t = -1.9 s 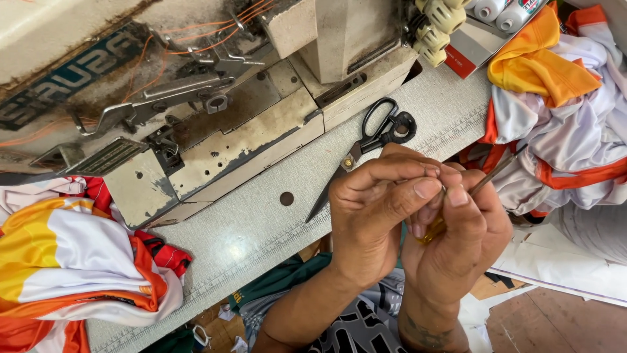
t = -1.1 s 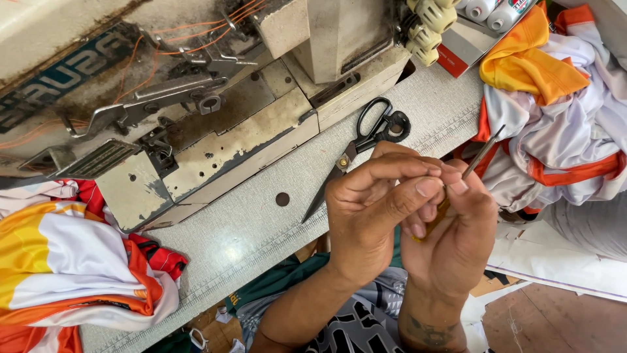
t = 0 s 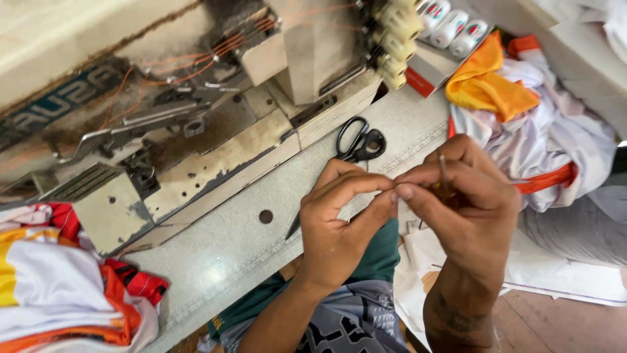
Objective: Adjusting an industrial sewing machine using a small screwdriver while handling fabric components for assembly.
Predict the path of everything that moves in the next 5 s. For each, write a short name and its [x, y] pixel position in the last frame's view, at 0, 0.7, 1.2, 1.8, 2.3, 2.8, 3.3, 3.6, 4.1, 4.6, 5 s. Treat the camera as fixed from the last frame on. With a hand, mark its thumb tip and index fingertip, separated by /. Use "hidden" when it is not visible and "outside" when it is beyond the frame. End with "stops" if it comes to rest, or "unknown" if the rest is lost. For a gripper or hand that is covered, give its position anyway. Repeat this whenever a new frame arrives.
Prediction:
small yellow-handled screwdriver: [444, 181] [467, 164] [452, 173] outside outside outside [437, 39] [374, 128] [284, 254] [176, 281] [154, 302]
thin silver sewing needle: [395, 186] [413, 182] [408, 183] hidden hidden hidden hidden hidden [122, 274] [128, 279] [117, 319]
left hand: [397, 195]/[395, 183] [408, 192]/[407, 189] [404, 189]/[405, 190] [277, 225]/[276, 220] [254, 245]/[258, 237] [247, 249]/[251, 236] [188, 287]/[193, 271] [103, 313]/[112, 296] [85, 314]/[96, 304] [91, 318]/[96, 314] [71, 351]/[74, 341]
right hand: [399, 186]/[406, 171] [431, 168]/[429, 173] [418, 174]/[416, 173] outside outside outside unknown

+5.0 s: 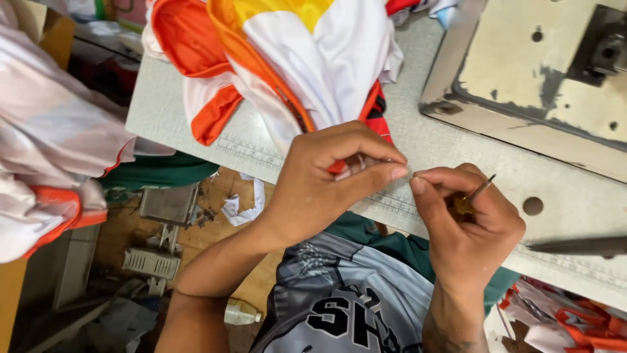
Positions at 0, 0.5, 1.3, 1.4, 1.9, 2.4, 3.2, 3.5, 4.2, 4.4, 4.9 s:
small yellow-handled screwdriver: [467, 201] [466, 210] [476, 208] [478, 209] [481, 209] [485, 209] [491, 215] stops
thin silver sewing needle: [394, 163] [310, 81] stops
thin silver sewing needle: hidden hidden hidden hidden hidden hidden [613, 23] outside outside outside outside
left hand: [404, 173]/[407, 163] [310, 80]/[307, 70] [406, 119]/[424, 117] [420, 119]/[436, 117] [461, 157]/[474, 158] [509, 201]/[522, 205] [611, 53]/[581, 53] outside/[618, 52] outside outside outside
right hand: [418, 176]/[424, 174] [434, 190]/[432, 188] [447, 197]/[447, 183] [448, 198]/[447, 184] [452, 198]/[447, 187] [454, 200]/[448, 189] [473, 203]/[462, 184] [473, 204]/[462, 185] stops

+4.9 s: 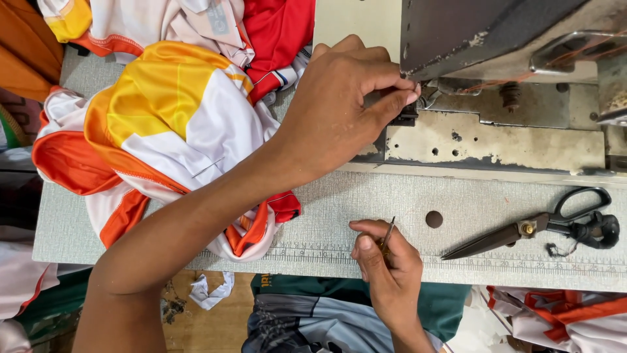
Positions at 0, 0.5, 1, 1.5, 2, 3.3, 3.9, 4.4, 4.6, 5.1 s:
small yellow-handled screwdriver: [384, 243] [385, 244] [385, 244] [384, 244] [399, 243] [444, 247] stops
left hand: [417, 94]/[420, 94] [418, 97]/[423, 95] [416, 94]/[427, 97] [414, 92]/[426, 90] [416, 93]/[426, 90] [415, 101]/[427, 102] [424, 97]/[427, 98] [428, 95]/[426, 100] [426, 97]/[420, 110] [424, 94]/[432, 92]
right hand: [366, 239]/[353, 227] [367, 239]/[353, 227] [367, 240]/[353, 228] [364, 241]/[352, 229] [384, 263]/[382, 227] [427, 254]/[434, 223] [430, 257]/[435, 227] [425, 255]/[429, 228] stops

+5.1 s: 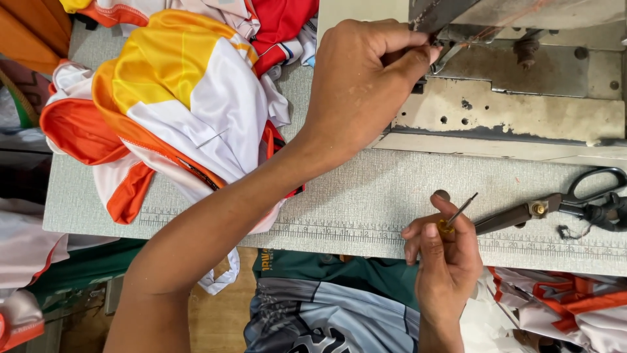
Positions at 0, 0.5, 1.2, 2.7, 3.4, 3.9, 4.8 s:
small yellow-handled screwdriver: [450, 222] [446, 222] [444, 223] [455, 146] [465, 175] [460, 134] [454, 131]
left hand: [434, 49]/[442, 49] [429, 48]/[442, 53] [425, 47]/[440, 57] [422, 46]/[379, 64] [434, 50]/[398, 56] [438, 46]/[398, 65] [439, 49]/[401, 68]
right hand: [432, 227]/[435, 202] [427, 225]/[432, 202] [425, 225]/[431, 200] [447, 170]/[473, 170] [463, 198]/[480, 197] [456, 162]/[477, 164] [452, 157]/[472, 158]

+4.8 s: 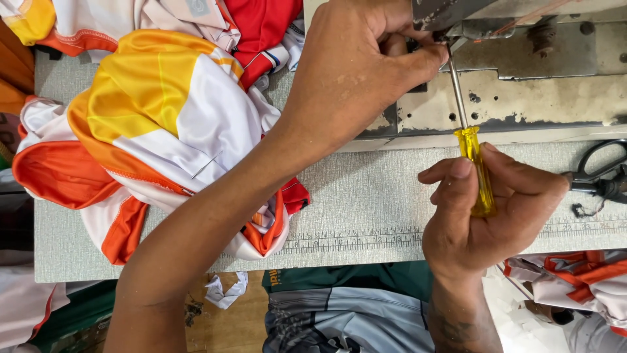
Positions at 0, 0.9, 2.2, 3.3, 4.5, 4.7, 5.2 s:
small yellow-handled screwdriver: [466, 133] [456, 129] [449, 131] [451, 132] [441, 137] [442, 135] [441, 129]
left hand: [441, 46]/[401, 72] [438, 50]/[421, 70] [433, 54]/[418, 68] [436, 52]/[420, 67] [428, 55]/[422, 68] [430, 52]/[420, 69] [426, 44]/[412, 68]
right hand: [468, 162]/[489, 160] [448, 165]/[490, 186] [431, 243]/[441, 147] [450, 140]/[475, 134] [448, 141]/[420, 127] stops

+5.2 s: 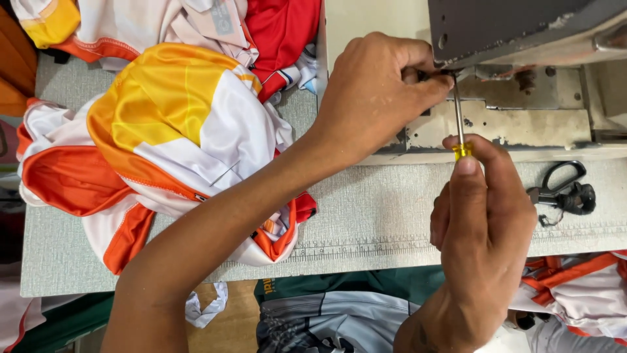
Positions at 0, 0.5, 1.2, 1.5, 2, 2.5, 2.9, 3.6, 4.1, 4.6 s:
small yellow-handled screwdriver: [462, 148] [472, 194] [439, 244] [437, 242] [434, 240] stops
thin silver sewing needle: hidden hidden hidden hidden [427, 84] [422, 61] [439, 74] [442, 81] stops
left hand: [448, 79]/[433, 97] [453, 81]/[442, 94] [388, 167]/[391, 155] [429, 212]/[427, 204] [429, 110]/[422, 100] [432, 77]/[417, 86] [445, 80]/[435, 89] [442, 86]/[436, 94] [437, 86]/[432, 95] [427, 88]/[416, 108]
right hand: [472, 158]/[443, 145] [482, 207]/[460, 185] [442, 253]/[433, 232] [441, 253]/[431, 232] [438, 249]/[427, 231] stops

